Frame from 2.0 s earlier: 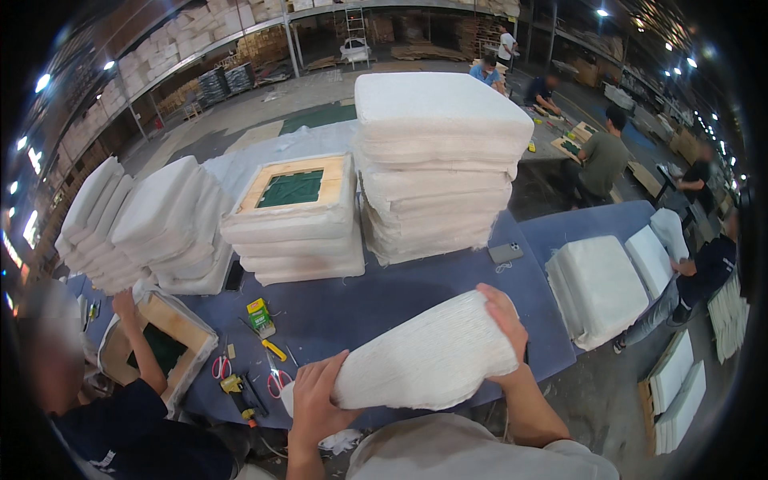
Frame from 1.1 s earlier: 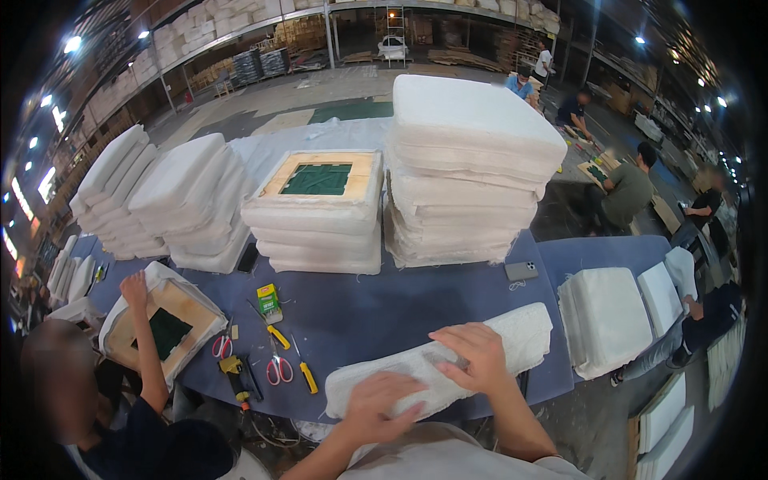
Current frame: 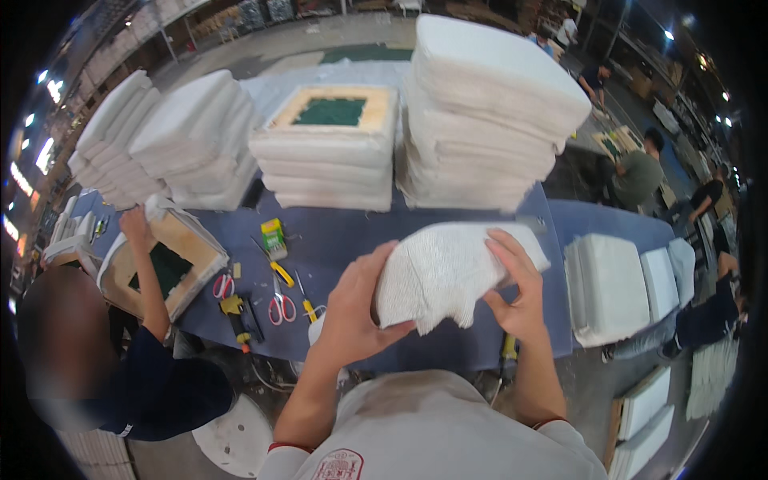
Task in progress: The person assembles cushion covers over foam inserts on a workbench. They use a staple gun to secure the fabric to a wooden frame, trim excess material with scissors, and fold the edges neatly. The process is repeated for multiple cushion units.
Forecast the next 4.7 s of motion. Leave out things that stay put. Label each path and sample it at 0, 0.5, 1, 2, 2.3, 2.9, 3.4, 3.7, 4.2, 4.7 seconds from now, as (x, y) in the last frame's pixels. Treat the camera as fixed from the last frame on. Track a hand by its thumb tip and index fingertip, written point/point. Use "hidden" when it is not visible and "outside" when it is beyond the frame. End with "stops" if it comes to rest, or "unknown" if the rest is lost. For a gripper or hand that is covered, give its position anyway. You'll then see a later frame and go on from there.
white fabric-covered cushion with wooden frame: (446, 274) (457, 298) (463, 285) (481, 281) (450, 280) (387, 294) (359, 292) (399, 280) (400, 264) (413, 272)
left hand: (411, 324)/(396, 248) (373, 316)/(374, 274) (368, 340)/(358, 311) (462, 308)/(463, 245) (402, 306)/(413, 273) (401, 278)/(404, 260) (390, 255)/(379, 237) (322, 269)/(279, 242) (383, 266)/(338, 213) (441, 283)/(400, 222)
right hand: (483, 294)/(488, 247) (496, 306)/(519, 248) (528, 305)/(560, 254) (535, 302)/(540, 266) (499, 290)/(502, 266) (463, 234)/(460, 236) (438, 271)/(448, 229) (486, 277)/(524, 208) (548, 265)/(537, 252) (410, 278)/(432, 193)

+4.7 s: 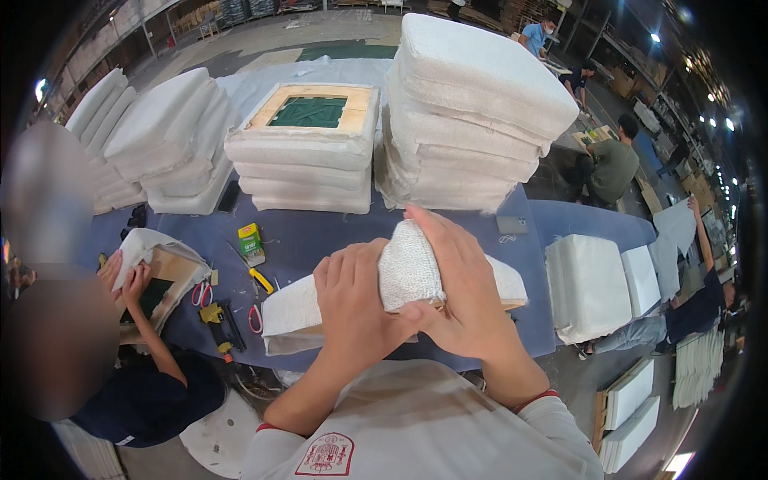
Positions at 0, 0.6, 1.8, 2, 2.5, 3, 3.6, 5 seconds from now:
white fabric-covered cushion with wooden frame: (402, 294) (387, 279) (395, 305) (393, 301) (376, 245) (365, 220) (403, 250) (440, 272)
left hand: (429, 302)/(387, 240) (357, 255)/(361, 243) (402, 257)/(396, 249) (405, 257)/(396, 248) (366, 180)/(361, 173) (357, 171)/(354, 172) (368, 213)/(366, 210) (443, 303)/(449, 296)
right hand: (400, 304)/(422, 212) (438, 252)/(435, 245) (419, 252)/(430, 175) (418, 252)/(434, 173) (390, 181)/(390, 140) (382, 174)/(386, 149) (399, 215)/(399, 172) (482, 285)/(457, 314)

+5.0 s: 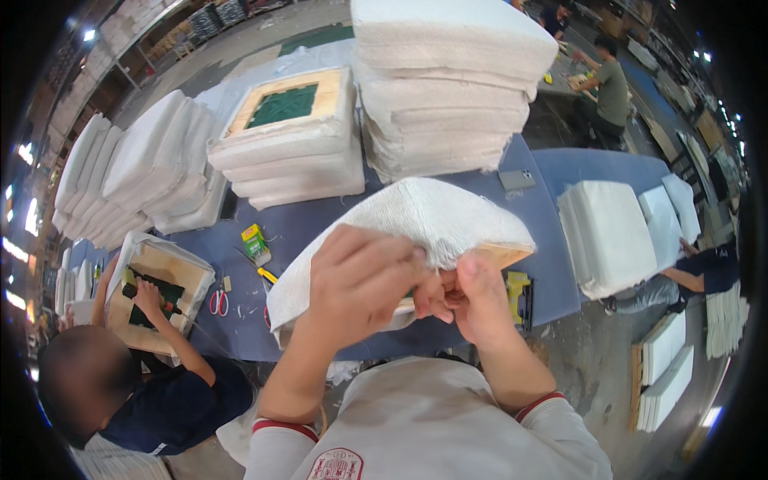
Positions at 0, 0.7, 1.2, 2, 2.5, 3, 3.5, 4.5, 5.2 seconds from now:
white fabric-covered cushion with wooden frame: (402, 246) (442, 344) (420, 327) (384, 311) (382, 297) (423, 299) (372, 295) (330, 296) (380, 282)
small metal scraper with taped edges: hidden hidden hidden hidden hidden hidden hidden (476, 302) (456, 229)
left hand: (412, 280)/(415, 272) (433, 391)/(462, 350) (419, 346)/(431, 285) (381, 376)/(343, 285) (355, 370)/(298, 291) (416, 368)/(361, 309) (420, 294)/(365, 240) (387, 267)/(342, 210) (441, 277)/(398, 213)
right hand: (452, 254)/(433, 289) (469, 383)/(447, 361) (452, 357)/(433, 352) (398, 372)/(394, 362) (418, 362)/(408, 362) (450, 269)/(450, 255) (470, 282)/(469, 285) (474, 300)/(481, 311) (465, 235)/(470, 259)

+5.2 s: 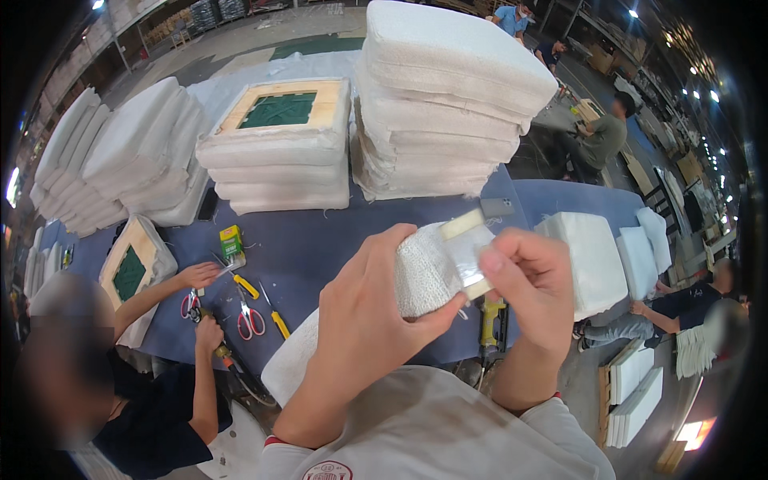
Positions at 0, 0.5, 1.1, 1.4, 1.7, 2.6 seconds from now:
white fabric-covered cushion with wooden frame: (390, 300) (402, 305) (410, 309) (407, 316) (418, 320) (374, 284)
small metal scraper with taped edges: (470, 253) (472, 299) (475, 310) (486, 316) (486, 312) (440, 311)
left hand: (447, 298)/(414, 234) (466, 337)/(443, 260) (470, 342)/(445, 268) (472, 349)/(453, 276) (475, 345)/(454, 273) (339, 242)/(313, 198)
right hand: (481, 259)/(481, 281) (477, 295)/(489, 313) (477, 307)/(495, 325) (483, 316)/(509, 331) (484, 309)/(511, 325) (440, 306)/(439, 315)

